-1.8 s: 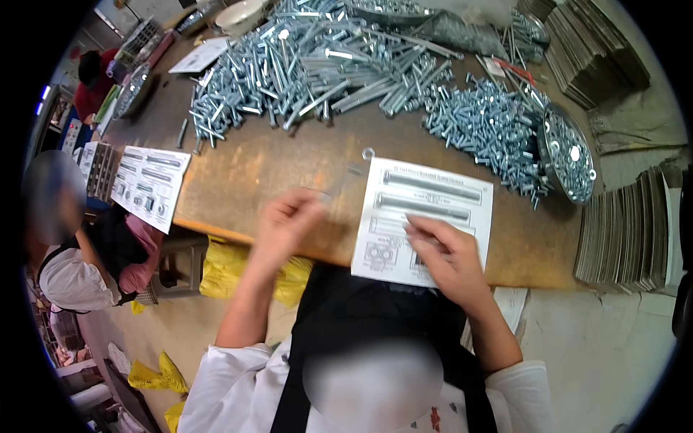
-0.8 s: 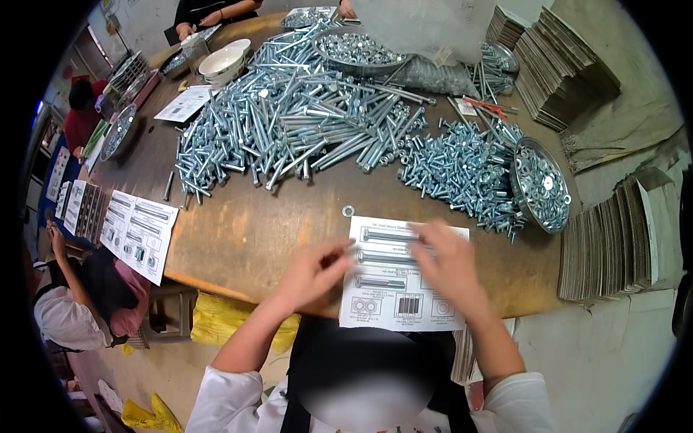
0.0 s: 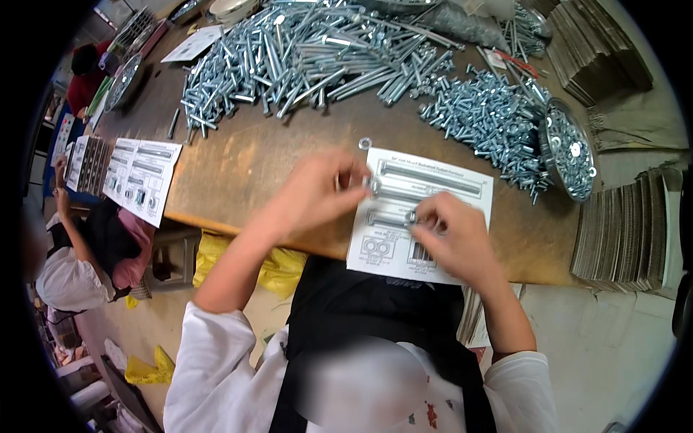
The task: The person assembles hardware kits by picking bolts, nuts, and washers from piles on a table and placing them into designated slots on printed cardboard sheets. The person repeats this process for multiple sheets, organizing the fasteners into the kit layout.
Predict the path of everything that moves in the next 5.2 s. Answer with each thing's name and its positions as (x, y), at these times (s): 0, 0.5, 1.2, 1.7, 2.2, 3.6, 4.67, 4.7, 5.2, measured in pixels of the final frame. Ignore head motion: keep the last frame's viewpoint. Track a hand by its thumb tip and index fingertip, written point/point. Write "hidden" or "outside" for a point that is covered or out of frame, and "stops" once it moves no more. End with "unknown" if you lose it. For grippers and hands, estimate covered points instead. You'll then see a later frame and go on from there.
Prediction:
hex nut: (371, 185) (369, 243) stops
hex nut: (412, 218) (384, 245) stops
stack of washers: hidden hidden hidden (540, 120) (502, 166) (459, 254) stops
left hand: (363, 194)/(362, 178) (365, 254)/(365, 238) (346, 207)/(348, 205) (357, 201)/(359, 198) (439, 193)/(443, 180) (448, 301)/(457, 307) (410, 102)/(407, 95) (409, 102)/(406, 95) (419, 128)/(417, 115)
right hand: (415, 230)/(424, 219) (388, 257)/(390, 242) (541, 145)/(546, 142) (541, 134)/(540, 128) (507, 179)/(511, 167) (460, 259)/(462, 242) (443, 90)/(440, 87) (439, 89)/(436, 86) (440, 127)/(438, 121)

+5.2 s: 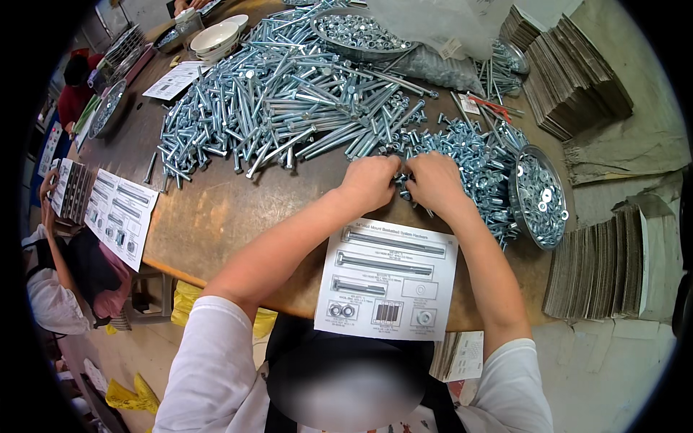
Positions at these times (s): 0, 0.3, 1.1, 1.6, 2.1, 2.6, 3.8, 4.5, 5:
small screw: hidden (375, 174) (382, 312) (382, 312) (382, 312) (383, 310) stops
small screw: hidden hidden hidden hidden (382, 289) (387, 308) stops
small screw: hidden hidden hidden (391, 176) (394, 196) (397, 307) stops
left hand: (392, 184)/(390, 170) (373, 183)/(369, 172) (397, 277)/(384, 259) (389, 191)/(382, 180) (366, 297)/(374, 288) (374, 323)/(382, 307) (368, 322)/(374, 308) (335, 306)/(333, 294) (364, 327)/(365, 313)
right hand: (413, 182)/(411, 175) (407, 181)/(405, 171) (426, 252)/(425, 242) (396, 171)/(392, 167) (403, 200)/(405, 191) (401, 306)/(399, 292) (401, 320)/(400, 297) (467, 243)/(466, 227) (437, 272)/(437, 270)

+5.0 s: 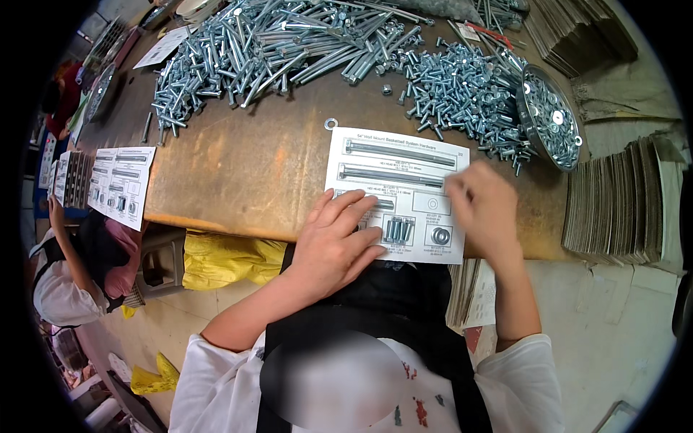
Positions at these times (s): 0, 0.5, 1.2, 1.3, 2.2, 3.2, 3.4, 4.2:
printed cardboard kit sheet: (396, 196) (396, 196) (395, 203) (392, 203) (210, 191) (185, 184) stops
short hex bolt: (374, 202) (369, 204) (364, 206) (359, 210) (182, 199) (165, 192) stops
hex nut: hidden hidden (334, 230) (330, 231) (167, 219) hidden hidden (151, 214)
hex nut: hidden hidden (348, 234) (344, 234) (173, 220) hidden hidden (157, 215)
stack of washers: (441, 235) (437, 244) (431, 255) (428, 255) (240, 219) hidden hidden (200, 218)
small screw: (390, 228) (386, 234) (382, 241) (380, 241) (208, 215) hidden hidden hidden
small screw: (403, 231) (399, 237) (393, 244) (391, 243) (212, 216) hidden hidden hidden
small screw: (396, 229) (392, 235) (387, 242) (385, 242) (211, 215) hidden hidden hidden
small screw: (409, 232) (405, 238) (400, 245) (397, 244) (219, 215) hidden hidden hidden
left hand: (376, 250)/(376, 234) (382, 248)/(383, 228) (313, 242)/(314, 238) (313, 246)/(314, 240) (167, 228)/(171, 224) (224, 165)/(238, 175) (337, 159)/(345, 167) (344, 152)/(348, 137)
right hand: (453, 186)/(453, 185) (432, 224)/(430, 226) (477, 178)/(477, 171) (475, 179)/(474, 172) (267, 143)/(267, 139) (548, 183)/(551, 176) (548, 183)/(553, 175) (398, 144)/(395, 137)

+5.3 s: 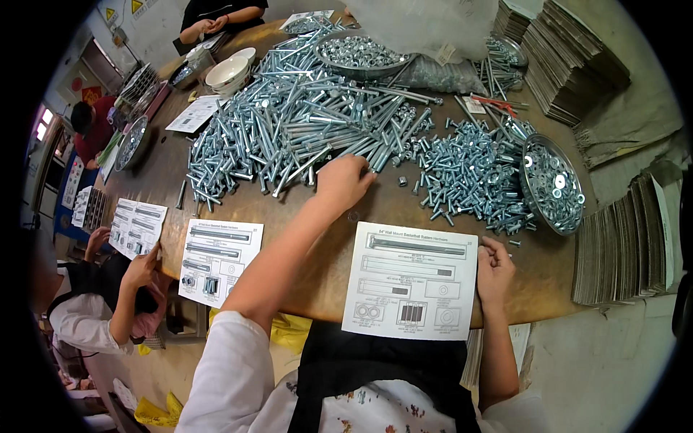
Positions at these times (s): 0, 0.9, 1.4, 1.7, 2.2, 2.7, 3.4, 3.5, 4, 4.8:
medium hex bolt: hidden hidden (380, 196) (399, 270) (406, 269) stops
short hex bolt: hidden hidden hidden hidden hidden hidden hidden hidden (406, 285) (386, 288)
left hand: (373, 176)/(364, 167) (400, 151)/(403, 150) (429, 138)/(424, 128) (450, 286)/(456, 272) (365, 277)/(366, 258) (366, 273)/(367, 256) (280, 172)/(273, 175) (275, 170)/(270, 172) (383, 301)/(384, 296) (361, 293)/(362, 280)
right hand: (482, 249)/(482, 240) (481, 249)/(480, 243) (509, 246)/(507, 238) (471, 262)/(468, 250) (448, 276)/(446, 268) (452, 278)/(451, 265) (476, 269)/(472, 264) (477, 269)/(473, 264) (398, 300)/(392, 280) (416, 299)/(417, 292)

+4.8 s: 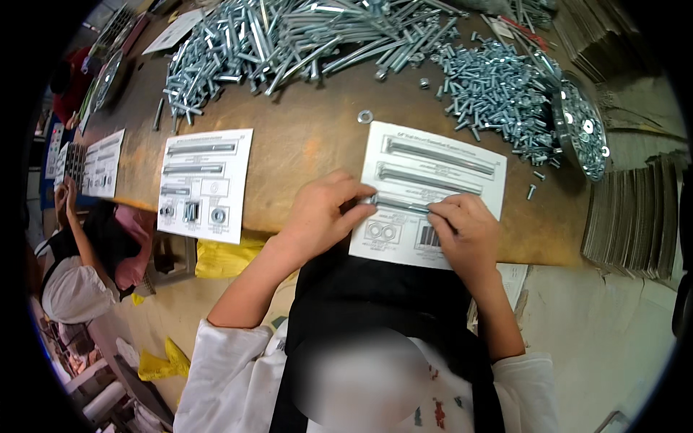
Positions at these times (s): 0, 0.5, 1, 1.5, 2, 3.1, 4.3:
small screw: hidden hidden (433, 215) (431, 234) stops
small screw: hidden (476, 130) (454, 221) (437, 235) stops
small screw: hidden hidden hidden (461, 123) (445, 162) (424, 238) (422, 237)
small screw: hidden hidden hidden (538, 189) (488, 210) (439, 238) (440, 240)
left hand: (368, 210)/(370, 193) (429, 122)/(434, 114) (426, 234)/(429, 226) (460, 133)/(448, 125) (440, 166)/(443, 162) (422, 249)/(444, 215) (372, 156)/(373, 149)
right hand: (433, 219)/(435, 212) (479, 136)/(479, 130) (456, 221)/(457, 216) (527, 186)/(533, 182) (488, 201)/(486, 198) (444, 229)/(443, 223) (420, 174)/(418, 167)

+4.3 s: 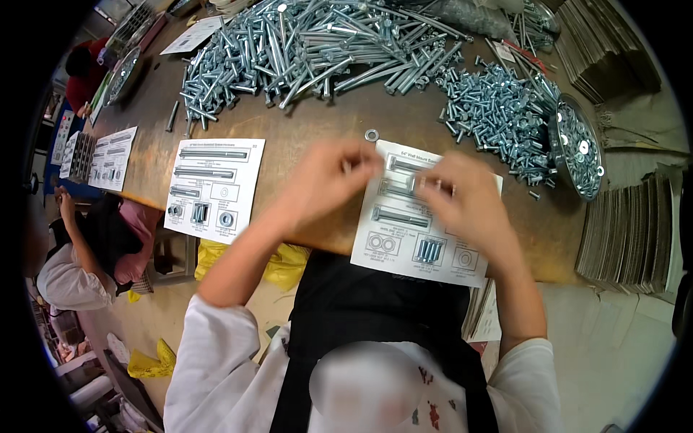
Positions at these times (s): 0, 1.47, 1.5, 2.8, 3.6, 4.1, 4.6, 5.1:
hex nut: (349, 167) (376, 245) stops
hex nut: (416, 185) (392, 249) stops
stack of washers: hidden hidden hidden (454, 227) (464, 234) (471, 292) (465, 258) hidden
flat washer: hidden hidden hidden hidden (445, 254) (448, 301) (446, 313) hidden
left hand: (377, 172)/(378, 165) (380, 224)/(385, 219) (381, 225)/(387, 220) (441, 185)/(472, 205) (455, 222)/(469, 229) (465, 273)/(477, 286) (462, 294)/(471, 311) (494, 261)/(497, 272)
right hand: (422, 190)/(420, 184) (553, 125)/(559, 125) (554, 124)/(560, 124) (461, 236)/(459, 202) (460, 246)/(476, 198) (466, 294)/(480, 265) (469, 267)/(475, 253) (602, 180)/(607, 164)

